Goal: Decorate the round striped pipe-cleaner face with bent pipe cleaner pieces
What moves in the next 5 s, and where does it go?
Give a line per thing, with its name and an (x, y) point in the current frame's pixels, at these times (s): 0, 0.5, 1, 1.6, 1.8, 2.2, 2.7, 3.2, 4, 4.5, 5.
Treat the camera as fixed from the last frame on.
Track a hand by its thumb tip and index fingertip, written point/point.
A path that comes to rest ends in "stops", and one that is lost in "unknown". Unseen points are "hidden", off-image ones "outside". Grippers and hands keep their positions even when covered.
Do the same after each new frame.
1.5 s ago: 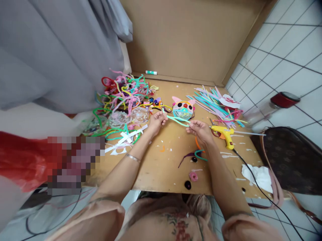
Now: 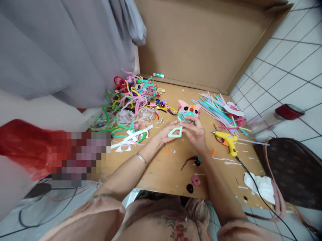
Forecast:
light green pipe cleaner: (176, 133) (180, 121) (173, 120) (180, 123) (180, 119) (182, 119) (183, 119) (184, 123) (182, 120) (177, 122) (186, 120)
left hand: (184, 126)/(181, 124) (188, 127)/(185, 124) (183, 119)/(178, 123) (190, 126)/(182, 130) (190, 127)/(184, 129) (188, 126)/(182, 130) (189, 127)/(183, 132) (191, 130)/(186, 133) (175, 114)/(167, 116) (172, 110)/(168, 115) (176, 113)/(174, 116)
right hand: (182, 129)/(178, 125) (188, 127)/(188, 136) (186, 131)/(186, 130) (184, 130)/(185, 136) (185, 132)/(184, 130) (187, 129)/(184, 130) (184, 132)/(184, 131) (184, 134)/(185, 135) (191, 127)/(189, 130) (184, 132)/(181, 136) (199, 126)/(200, 128)

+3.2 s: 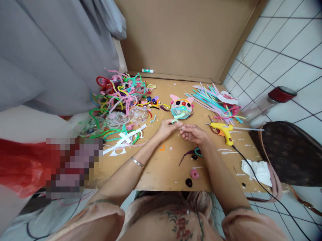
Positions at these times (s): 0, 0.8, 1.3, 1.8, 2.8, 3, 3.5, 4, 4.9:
light green pipe cleaner: (178, 118) (176, 115) (170, 118) (179, 115) (177, 118) (179, 117) (181, 115) (183, 114) (171, 107)
left hand: (185, 125)/(181, 127) (168, 109)/(160, 112) (164, 106)/(161, 112) (169, 109)/(167, 112) (168, 111)/(166, 115) (169, 111)/(168, 115) (169, 113)/(171, 114) (171, 113)/(172, 113) (182, 120)/(183, 119)
right hand: (179, 129)/(181, 130) (185, 122)/(184, 125) (178, 127)/(176, 131) (193, 119)/(195, 121) (188, 122)/(191, 123) (192, 121)/(195, 122) (194, 117)/(195, 119) (194, 116)/(196, 117) (187, 116)/(187, 117)

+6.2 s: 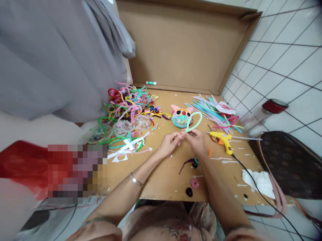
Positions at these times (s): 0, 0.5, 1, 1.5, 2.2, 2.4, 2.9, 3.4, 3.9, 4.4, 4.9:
light green pipe cleaner: (193, 123) (190, 131) (190, 131) (188, 133) (186, 137) (182, 138) (184, 140) (183, 133) (180, 131) (183, 130) (185, 124)
left hand: (183, 136)/(180, 144) (176, 136)/(177, 139) (171, 126)/(168, 133) (177, 130)/(177, 136) (178, 133)/(175, 141) (177, 132)/(175, 140) (178, 135)/(174, 141) (172, 131)/(170, 137) (168, 127)/(166, 135) (171, 128)/(166, 136) (173, 127)/(170, 136)
right hand: (181, 133)/(182, 132) (197, 125)/(198, 128) (197, 125)/(199, 130) (197, 122)/(201, 129) (187, 129)/(187, 124) (179, 135)/(178, 138) (182, 133)/(181, 136) (190, 129)/(189, 132) (189, 130)/(190, 129) (193, 127)/(197, 127) (197, 125)/(178, 130)

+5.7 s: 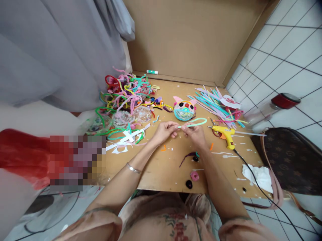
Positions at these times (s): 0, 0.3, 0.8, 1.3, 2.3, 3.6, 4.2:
light green pipe cleaner: (193, 123) (194, 124) (195, 122) (196, 121) (186, 122) (183, 116) (183, 116)
left hand: (181, 126)/(179, 128) (181, 125)/(181, 127) (183, 126)/(182, 124) (185, 126)/(180, 124) (175, 121)/(173, 124) (171, 114)/(169, 116) (170, 115)/(169, 117)
right hand: (181, 126)/(183, 129) (179, 126)/(181, 128) (181, 125)/(183, 126) (182, 125)/(183, 126) (198, 118)/(199, 117) (196, 118)/(195, 118) (194, 118)/(194, 113)

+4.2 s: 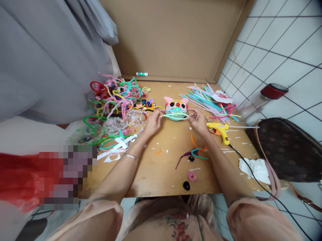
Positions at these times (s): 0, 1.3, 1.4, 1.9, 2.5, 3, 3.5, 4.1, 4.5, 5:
left hand: (162, 116)/(162, 118) (166, 107)/(164, 110) (166, 108)/(165, 111) (165, 109)/(167, 111) (165, 109)/(164, 111) (165, 109)/(166, 109) (166, 109)/(167, 108) (167, 109)/(166, 110) stops

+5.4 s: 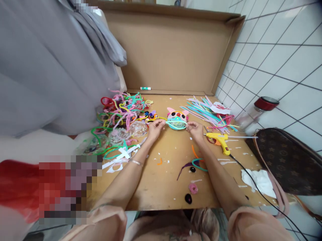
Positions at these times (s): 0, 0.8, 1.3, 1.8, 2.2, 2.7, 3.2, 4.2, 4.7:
light green pipe cleaner: (177, 125) (184, 137) (183, 134) (180, 134) (185, 156) stops
left hand: (165, 121)/(165, 123) (172, 144)/(173, 145) (170, 138)/(172, 139) (160, 132)/(162, 134) (166, 136)/(166, 136) (168, 126)/(166, 116) (171, 129)/(170, 121) (176, 129)/(166, 117) (175, 130)/(164, 119)
right hand: (185, 124)/(186, 125) (190, 130)/(193, 130) (191, 128)/(195, 131) (186, 134)/(189, 133) (185, 138)/(185, 137) (188, 124)/(190, 121) unknown

